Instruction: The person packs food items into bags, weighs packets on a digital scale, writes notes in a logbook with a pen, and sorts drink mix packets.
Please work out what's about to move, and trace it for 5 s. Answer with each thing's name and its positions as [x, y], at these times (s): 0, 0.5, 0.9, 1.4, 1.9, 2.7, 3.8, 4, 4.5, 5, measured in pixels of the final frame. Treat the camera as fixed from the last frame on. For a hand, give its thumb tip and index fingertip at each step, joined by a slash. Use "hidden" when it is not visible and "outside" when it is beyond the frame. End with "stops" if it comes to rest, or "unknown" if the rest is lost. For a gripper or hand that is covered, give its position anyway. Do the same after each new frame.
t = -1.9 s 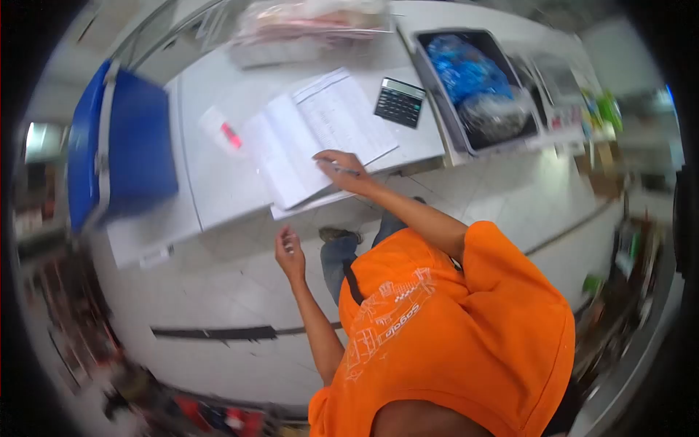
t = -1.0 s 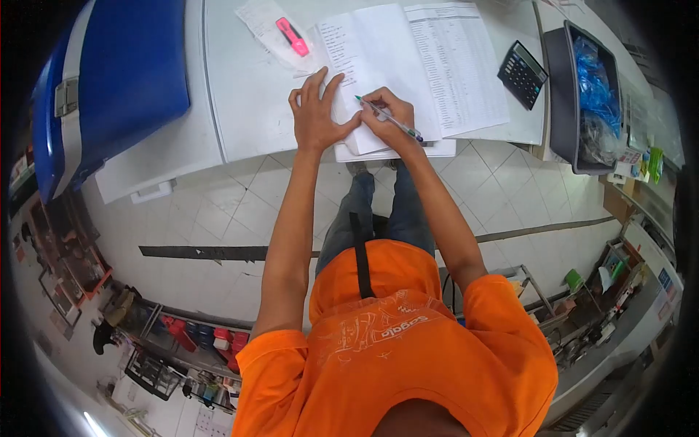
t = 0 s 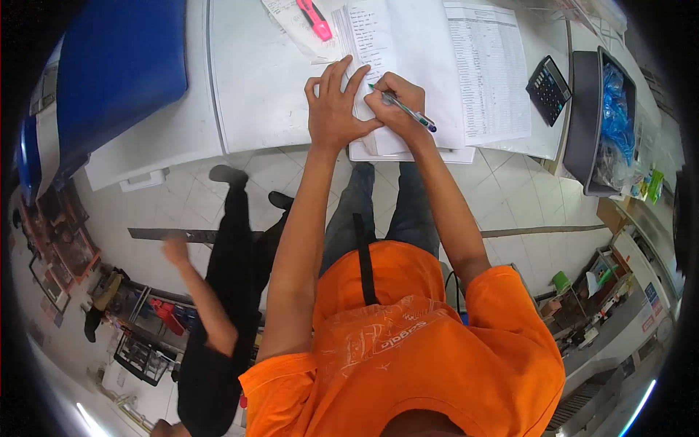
ballpoint pen: [402, 107] [402, 106] [405, 107] [407, 108] [408, 108] [413, 109] [462, 84] stops
clear plastic bag of dark food with white label: [638, 138] [638, 138] [638, 138] [638, 138] [638, 138] [638, 138] [638, 138] [638, 138] [634, 119] hidden
left hand: [384, 116]/[369, 69] [385, 116]/[370, 70] [384, 117]/[369, 70] [385, 119]/[371, 70] [384, 118]/[371, 70] [382, 115]/[370, 68] [388, 115]/[376, 76] [384, 121]/[371, 95] [548, 175]/[555, 160] [659, 198]/[672, 166]
right hand: [375, 93]/[382, 92] [377, 92]/[385, 92] [378, 91]/[385, 92] [380, 91]/[387, 92] [383, 91]/[390, 92] [384, 92]/[392, 93] [541, 195]/[540, 186] [628, 220]/[627, 214] [636, 103]/[638, 105] unknown

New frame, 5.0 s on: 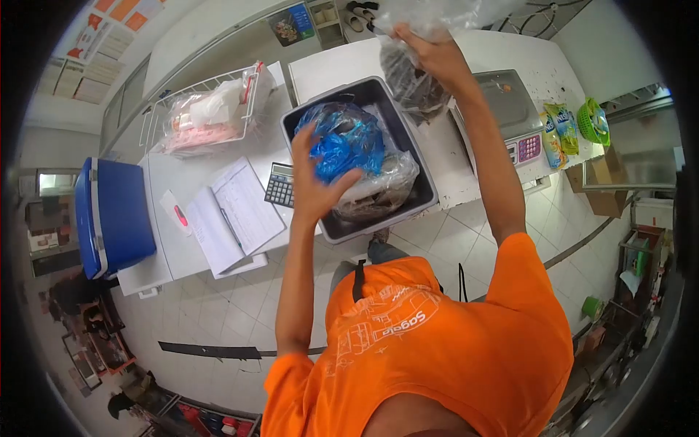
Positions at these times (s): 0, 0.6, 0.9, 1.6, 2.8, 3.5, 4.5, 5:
ballpoint pen: [230, 226] [230, 226] [230, 226] [230, 226] [230, 226] [220, 212] [185, 257] [187, 261]
clear plastic bag of dark food with white label: [416, 74] [322, 181] [268, 308] [225, 332] [177, 252] [168, 255] stops
left hand: [356, 172]/[312, 130] [302, 193]/[304, 178] [247, 281]/[256, 283] [208, 344]/[211, 318] [159, 252]/[168, 251] [183, 272]/[185, 273] stops
right hand: [396, 31]/[394, 38] [254, 240]/[253, 209] [259, 336]/[245, 319] [235, 339]/[214, 330] [231, 234]/[236, 232] [218, 228]/[221, 228] [178, 265]/[180, 264] [182, 268]/[184, 266]

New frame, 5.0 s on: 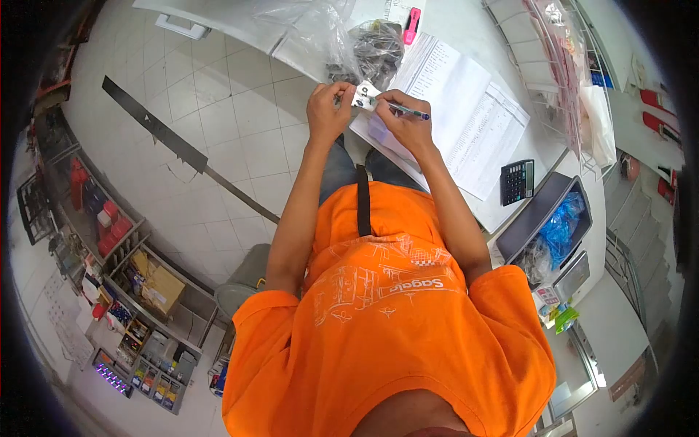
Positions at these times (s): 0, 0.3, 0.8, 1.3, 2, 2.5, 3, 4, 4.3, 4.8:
ballpoint pen: [402, 108] [401, 101] [404, 98] [391, 113] [389, 118] [445, 135] [494, 138] stops
clear plastic bag of dark food with white label: [369, 55] [369, 52] [368, 51] [368, 50] [367, 53] [367, 54] [376, 59] [369, 232] [370, 305] [392, 317]
right hand: [381, 102]/[380, 99] [380, 95]/[380, 94] [380, 92]/[381, 90] [371, 108]/[370, 104] [367, 115]/[366, 110] [430, 118]/[425, 125] [496, 150]/[497, 150] [412, 265]/[381, 260] [410, 298]/[403, 283] [405, 340]/[407, 326]

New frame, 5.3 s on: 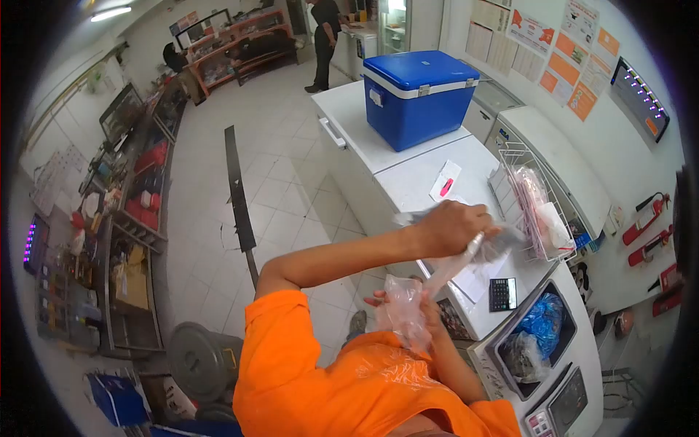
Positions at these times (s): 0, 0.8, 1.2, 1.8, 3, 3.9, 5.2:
clear plastic bag of dark food with white label: [464, 238] [514, 317] [544, 321] [545, 327] [541, 336] [543, 338] [570, 333]
left hand: [487, 237]/[478, 232] [508, 297]/[515, 287] [536, 306]/[542, 301] [550, 321]/[556, 311] [547, 332]/[549, 325] [549, 327]/[549, 328] [332, 344]/[331, 338]
right hand: [415, 294]/[403, 292] [516, 291]/[511, 274] [566, 316]/[564, 301] [548, 328]/[555, 324] [557, 324]/[563, 316] [567, 323]/[566, 319] [579, 330]/[581, 333]

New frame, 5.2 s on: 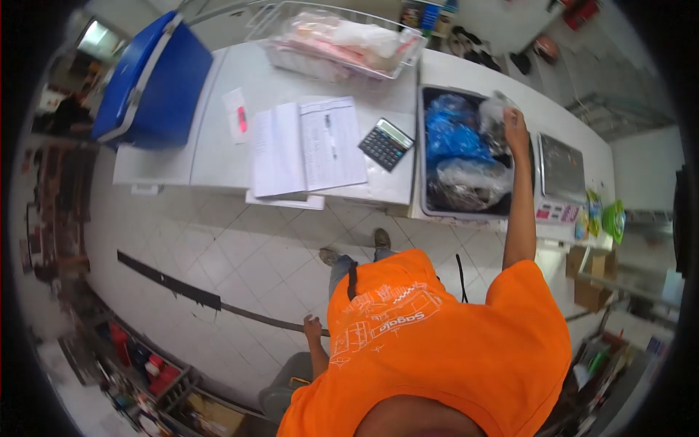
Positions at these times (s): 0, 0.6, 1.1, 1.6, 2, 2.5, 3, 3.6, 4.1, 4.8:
left hand: [317, 316]/[312, 312] [318, 303]/[312, 300] [303, 323]/[302, 322] [202, 309]/[203, 307] [131, 310]/[136, 302] [56, 315]/[48, 305] [48, 296]/[42, 289] [126, 287]/[125, 278] [185, 327]/[185, 327] [344, 300]/[349, 294]
right hand: [505, 110]/[511, 109] [480, 103]/[493, 102] [330, 123]/[325, 109] [183, 230]/[181, 233] [130, 239]/[128, 239] [182, 226]/[185, 221] [187, 312]/[191, 310] [219, 336]/[221, 334] [256, 360]/[258, 356] [320, 396]/[317, 393]

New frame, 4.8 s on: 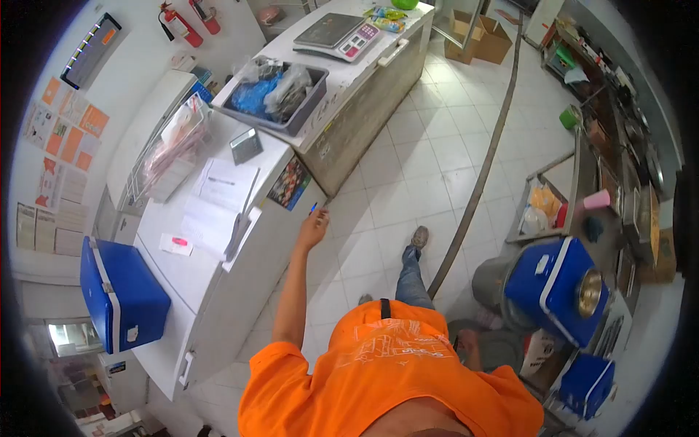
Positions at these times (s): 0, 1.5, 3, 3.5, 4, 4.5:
small yellow drink mix packet: hidden outside outside outside [368, 1] [368, 1]
left hand: [327, 219]/[326, 214] [400, 67]/[401, 67] [419, 52]/[417, 55] [414, 62]/[413, 65] [425, 66]/[424, 70] [411, 10]/[411, 15]
right hand: [465, 324]/[461, 326] [491, 2]/[488, 3] outside outside outside outside

